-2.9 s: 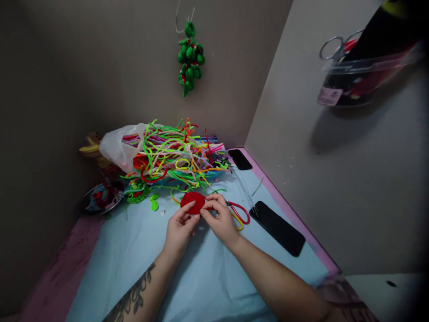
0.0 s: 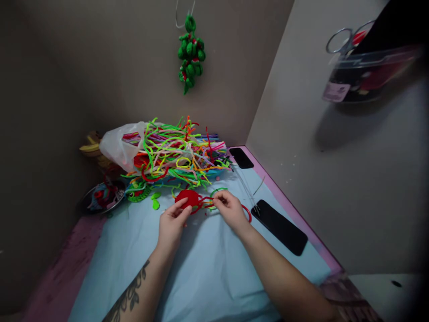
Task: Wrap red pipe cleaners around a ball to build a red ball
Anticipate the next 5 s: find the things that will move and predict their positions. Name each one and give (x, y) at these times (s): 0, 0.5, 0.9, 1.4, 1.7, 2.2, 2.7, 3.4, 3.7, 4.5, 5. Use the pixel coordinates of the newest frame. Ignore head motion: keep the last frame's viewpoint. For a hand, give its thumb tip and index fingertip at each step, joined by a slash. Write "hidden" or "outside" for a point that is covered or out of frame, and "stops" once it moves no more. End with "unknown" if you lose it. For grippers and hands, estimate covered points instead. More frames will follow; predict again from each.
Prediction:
red pipe cleaner ball: (188, 199) (196, 204) (197, 204) (194, 203) (199, 207) (198, 207) (198, 206) (197, 201) (198, 200) (195, 198) (193, 198)
left hand: (192, 206)/(188, 198) (200, 211)/(197, 203) (198, 210)/(196, 202) (199, 210)/(196, 201) (202, 213)/(200, 204) (200, 212)/(198, 203) (199, 211)/(197, 203) (193, 206)/(194, 199) (196, 208)/(198, 199) (194, 208)/(191, 197) (197, 211)/(192, 201)
right hand: (214, 199)/(214, 202) (210, 202)/(210, 204) (208, 207)/(208, 209) (212, 208)/(211, 211) (211, 208)/(210, 210) (209, 207)/(206, 206) (210, 204)/(208, 205) (209, 206)/(208, 205) (200, 211)/(200, 213) (207, 206)/(206, 201) (203, 207)/(204, 207)

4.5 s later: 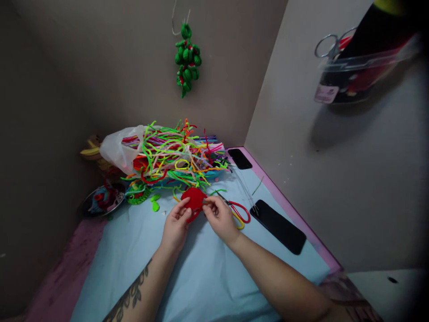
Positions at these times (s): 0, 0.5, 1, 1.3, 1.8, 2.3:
left hand: (193, 209)/(190, 199) (196, 212)/(191, 202) (196, 211)/(193, 202) (198, 211)/(195, 202) (194, 208)/(192, 199) (196, 212)/(196, 208)
right hand: (206, 207)/(205, 202) (202, 208)/(203, 208) (201, 208)/(200, 207) (201, 208)/(204, 213) (200, 215)/(201, 204) (205, 206)/(202, 206)

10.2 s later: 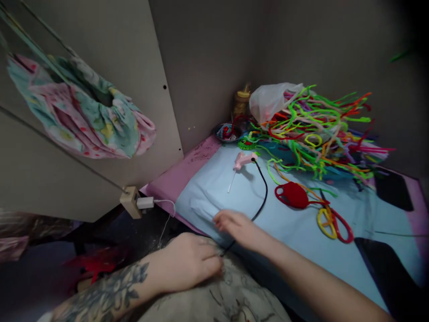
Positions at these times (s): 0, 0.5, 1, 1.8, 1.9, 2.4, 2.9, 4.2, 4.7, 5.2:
pink hot glue gun: (243, 160) (249, 162) stops
black power cord with plug: (255, 217) (184, 183) (300, 138) (219, 172) (213, 169) (176, 183) (171, 183) (238, 159) (293, 126) (208, 187)
beige power strip: (131, 202) (131, 202) (131, 201) (146, 218) (149, 218) (161, 220) (160, 215) (140, 203) (133, 202) (141, 206)
white charger with cable: (145, 203) (145, 203) (145, 203) (161, 206) (164, 206) (176, 216) (173, 213) (154, 200) (149, 201) (149, 201)
left hand: (220, 269)/(217, 269) (242, 290)/(246, 287) (144, 219)/(136, 212) (149, 223)/(159, 220) (151, 225)/(161, 220) (164, 232)/(171, 213) (162, 215)/(165, 209) (146, 209)/(146, 207) (168, 230)/(168, 235) unknown
right hand: (218, 218)/(216, 222) (201, 183)/(200, 185) (242, 184)/(240, 167) (206, 199)/(199, 202) (201, 197)/(194, 201) (181, 217)/(184, 215) (177, 218)/(181, 214) (227, 174)/(228, 172) (261, 116)/(252, 121) (198, 186)/(194, 190)

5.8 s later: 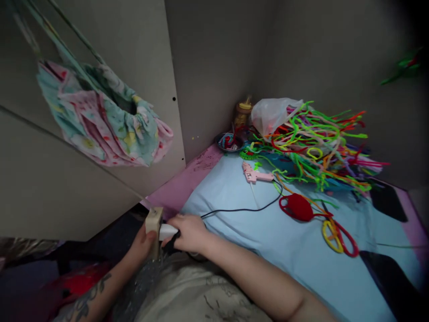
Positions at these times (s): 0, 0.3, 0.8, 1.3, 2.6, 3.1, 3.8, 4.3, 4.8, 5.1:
pink hot glue gun: (253, 174) (253, 174) (253, 174) (253, 174) (253, 174) (253, 174) (267, 157) (240, 176) (220, 155) (214, 157)
black power cord with plug: (170, 245) (177, 246) (227, 168) hidden (159, 227) (148, 215) (148, 215) (148, 215) (148, 215) hidden
beige power strip: (154, 229) (142, 228) (151, 228) (150, 221) (149, 227) (133, 212) stops
white charger with cable: (168, 232) (177, 230) (212, 175) (206, 171) (206, 171) (206, 171) (206, 171) (205, 170) (199, 170) (192, 168)
left hand: (155, 229)/(159, 220) (149, 225)/(154, 220) (147, 220)/(159, 223) (148, 211)/(158, 213) (148, 219)/(152, 228) unknown
right hand: (163, 241)/(169, 229) (168, 238)/(179, 230) (208, 176)/(208, 180) unknown

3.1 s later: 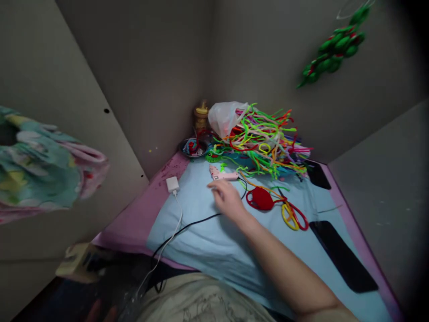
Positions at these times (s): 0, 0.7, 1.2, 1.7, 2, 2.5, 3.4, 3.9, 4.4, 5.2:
red pipe cleaner ball: (261, 199) (261, 199) (261, 199) (261, 199) (261, 199) (261, 199) (264, 195) (265, 180) (269, 184) (267, 190)
pink hot glue gun: (220, 174) (228, 160) (208, 183) (185, 164) (180, 168) stops
white charger with cable: (172, 184) (172, 184) (170, 185) (163, 187) (155, 186) (163, 183) (173, 181) stops
right hand: (214, 190)/(206, 187) (233, 166)/(227, 165) (210, 190)/(208, 189) (181, 179)/(182, 181) (186, 179)/(189, 173) (212, 218)/(207, 216) (289, 191)/(283, 189) (283, 188)/(283, 183) (284, 188)/(282, 185) (281, 191)/(279, 191)

